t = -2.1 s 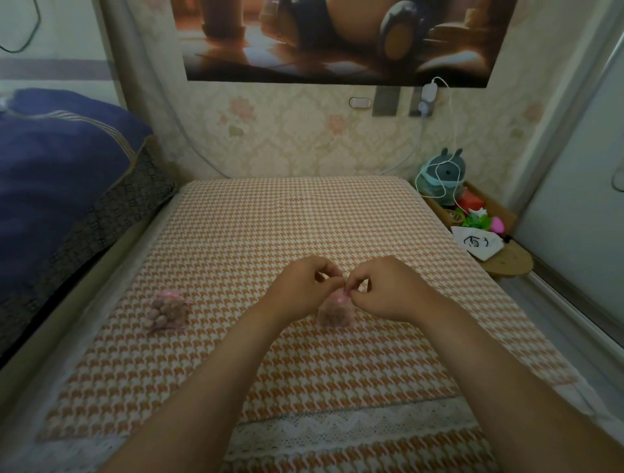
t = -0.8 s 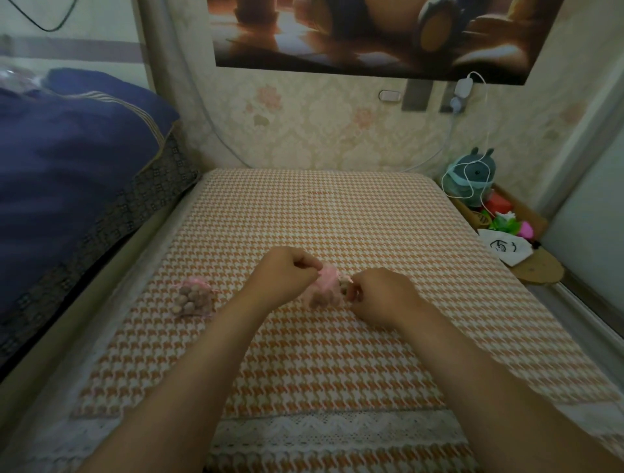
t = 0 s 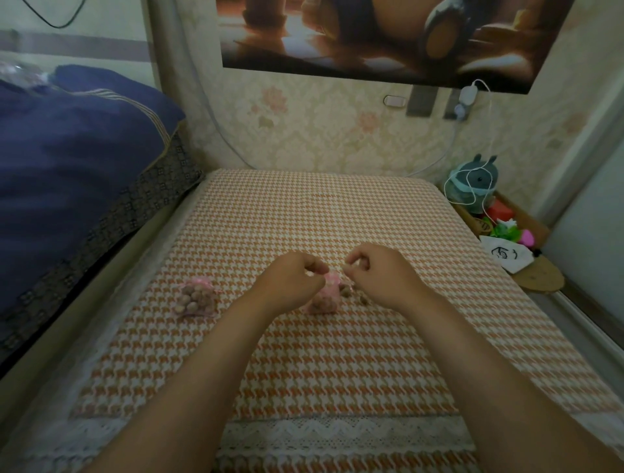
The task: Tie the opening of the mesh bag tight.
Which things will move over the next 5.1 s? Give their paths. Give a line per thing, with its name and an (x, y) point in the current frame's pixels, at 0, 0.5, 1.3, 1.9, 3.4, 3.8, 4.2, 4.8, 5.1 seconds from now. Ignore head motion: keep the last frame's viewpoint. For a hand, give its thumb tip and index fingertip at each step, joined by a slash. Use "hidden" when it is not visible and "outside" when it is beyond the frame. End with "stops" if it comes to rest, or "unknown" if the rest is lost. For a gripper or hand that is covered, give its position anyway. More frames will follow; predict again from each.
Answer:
pink mesh bag with beads: (324, 295) (320, 291) (289, 283) (327, 300) (331, 296) (334, 291) (327, 295) stops
left hand: (322, 275)/(330, 268) (308, 272)/(320, 263) (282, 262)/(291, 256) (322, 281)/(331, 276) (337, 282)/(339, 270) (328, 282)/(339, 278) (324, 275)/(339, 273) (324, 277)/(326, 265) (330, 279)/(332, 266)
right hand: (345, 264)/(347, 264) (334, 253)/(328, 252) (311, 269)/(307, 269) (325, 269)/(325, 263) (360, 270)/(356, 266) (331, 268)/(329, 264) (339, 280)/(324, 277) (361, 279)/(350, 272) (359, 296)/(358, 296)

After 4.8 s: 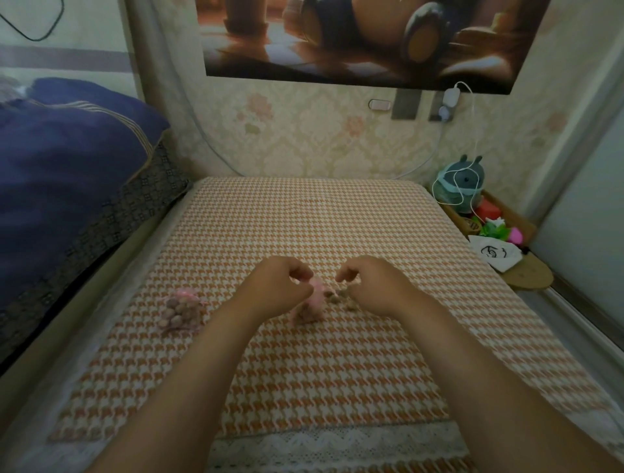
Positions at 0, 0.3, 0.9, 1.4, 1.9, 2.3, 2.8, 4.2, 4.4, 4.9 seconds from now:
pink mesh bag with beads: (310, 303) (312, 305) (309, 305) (308, 304) (308, 304) (308, 306) (314, 304) (366, 311) (365, 306) (361, 304)
left hand: (310, 285)/(313, 272) (315, 286)/(318, 273) (308, 283)/(314, 273) (306, 282)/(313, 274) (307, 281)/(312, 272) (308, 280)/(314, 273) (311, 274)/(317, 268) (372, 279)/(372, 280) (360, 265)/(362, 270) (339, 291)/(344, 285)
right hand: (348, 285)/(337, 278) (347, 302)/(346, 303) (306, 274)/(299, 269) (328, 294)/(330, 289) (329, 269)/(329, 266) (311, 274)/(306, 272) (327, 284)/(319, 285) (380, 290)/(372, 293) (381, 287)/(381, 301) (382, 291)/(372, 293)

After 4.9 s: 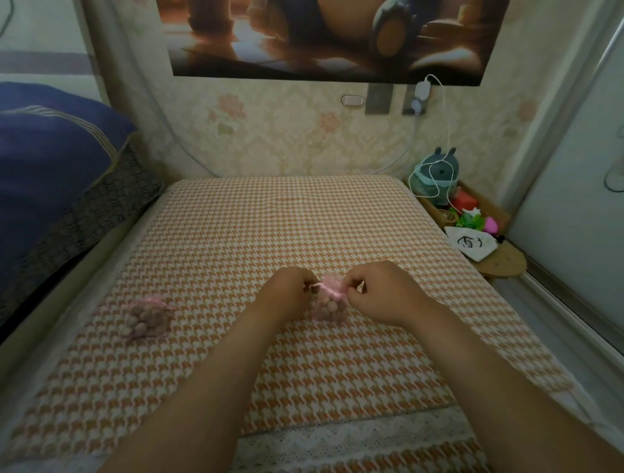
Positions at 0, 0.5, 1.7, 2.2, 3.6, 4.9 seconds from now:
pink mesh bag with beads: (331, 301) (330, 301) (329, 301) (330, 305) (287, 316) (291, 319)
left hand: (310, 289)/(316, 283) (325, 254)/(323, 251) (306, 291)/(310, 293) (341, 269)/(342, 267) (296, 317)/(295, 287) (299, 323)/(296, 311)
right hand: (349, 287)/(340, 289) (345, 289)/(339, 288) (345, 289)/(343, 290) (343, 291)/(340, 290) (282, 300)/(284, 296) (298, 303)/(281, 301)

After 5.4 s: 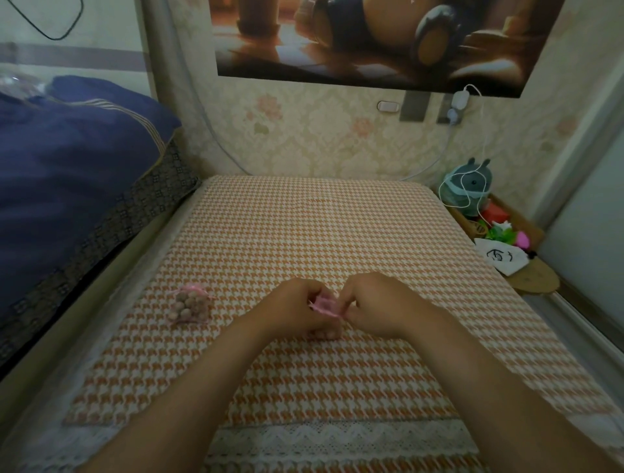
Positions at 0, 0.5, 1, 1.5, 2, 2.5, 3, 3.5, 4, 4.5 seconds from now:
pink mesh bag with beads: (327, 316) (326, 316) (322, 318) (314, 307) (309, 299) (308, 298) (313, 326) (306, 324) (305, 323) (308, 309)
left hand: (338, 318)/(335, 305) (332, 317)/(329, 306) (307, 308)/(303, 317) (281, 280)/(281, 301) (267, 271)/(271, 287) (288, 278)/(303, 281) (316, 289)/(312, 312) (317, 284)/(319, 307) (305, 283)/(311, 302) (316, 323)/(314, 299)
right hand: (336, 308)/(328, 312) (341, 304)/(333, 278) (338, 302)/(345, 313) (350, 292)/(348, 298) (352, 290)/(354, 301) (350, 302)/(353, 312) (341, 292)/(341, 302) (323, 285)/(315, 286) (306, 295)/(313, 298) (322, 288)/(317, 299)

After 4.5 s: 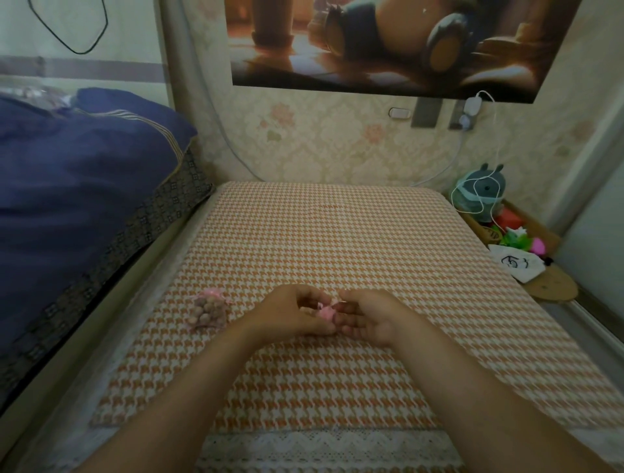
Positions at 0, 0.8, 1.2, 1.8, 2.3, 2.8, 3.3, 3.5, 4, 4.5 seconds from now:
pink mesh bag with beads: (325, 315) (314, 306) (313, 310) (320, 317) (327, 328) (327, 329) (331, 332) (332, 338) (334, 331) (334, 314)
left hand: (334, 330)/(330, 305) (312, 299)/(306, 292) (305, 293)/(308, 285) (313, 296)/(313, 291) (323, 305)/(319, 284) (327, 308)/(329, 293) (328, 307)/(333, 308) (328, 310)/(335, 311) (342, 331)/(333, 306) (339, 311)/(335, 307)
right hand: (338, 295)/(333, 305) (316, 311)/(321, 311) (315, 304)/(319, 309) (318, 299)/(318, 304) (319, 304)/(314, 302) (334, 303)/(331, 305) (334, 310)/(336, 315) (335, 310)/(335, 317) (341, 308)/(345, 320) (338, 305)/(338, 320)

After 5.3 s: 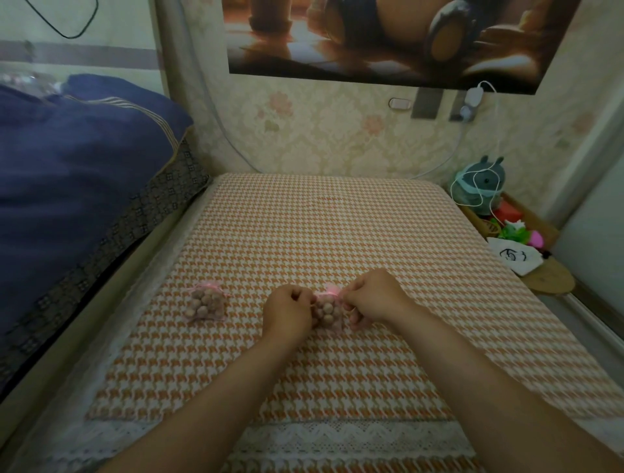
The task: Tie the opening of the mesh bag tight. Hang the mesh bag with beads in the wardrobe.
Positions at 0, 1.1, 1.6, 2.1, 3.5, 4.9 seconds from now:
pink mesh bag with beads: (330, 309) (321, 307) (313, 312) (380, 296) outside hidden
pink mesh bag with beads: (205, 303) (205, 303) (280, 299) (354, 294) outside hidden
left hand: (308, 290)/(316, 302) (272, 287)/(281, 274) (258, 306)/(257, 291) (358, 307)/(353, 276) outside unknown
right hand: (343, 298)/(341, 304) (313, 308)/(318, 300) (307, 332)/(306, 286) (368, 303)/(382, 279) outside unknown

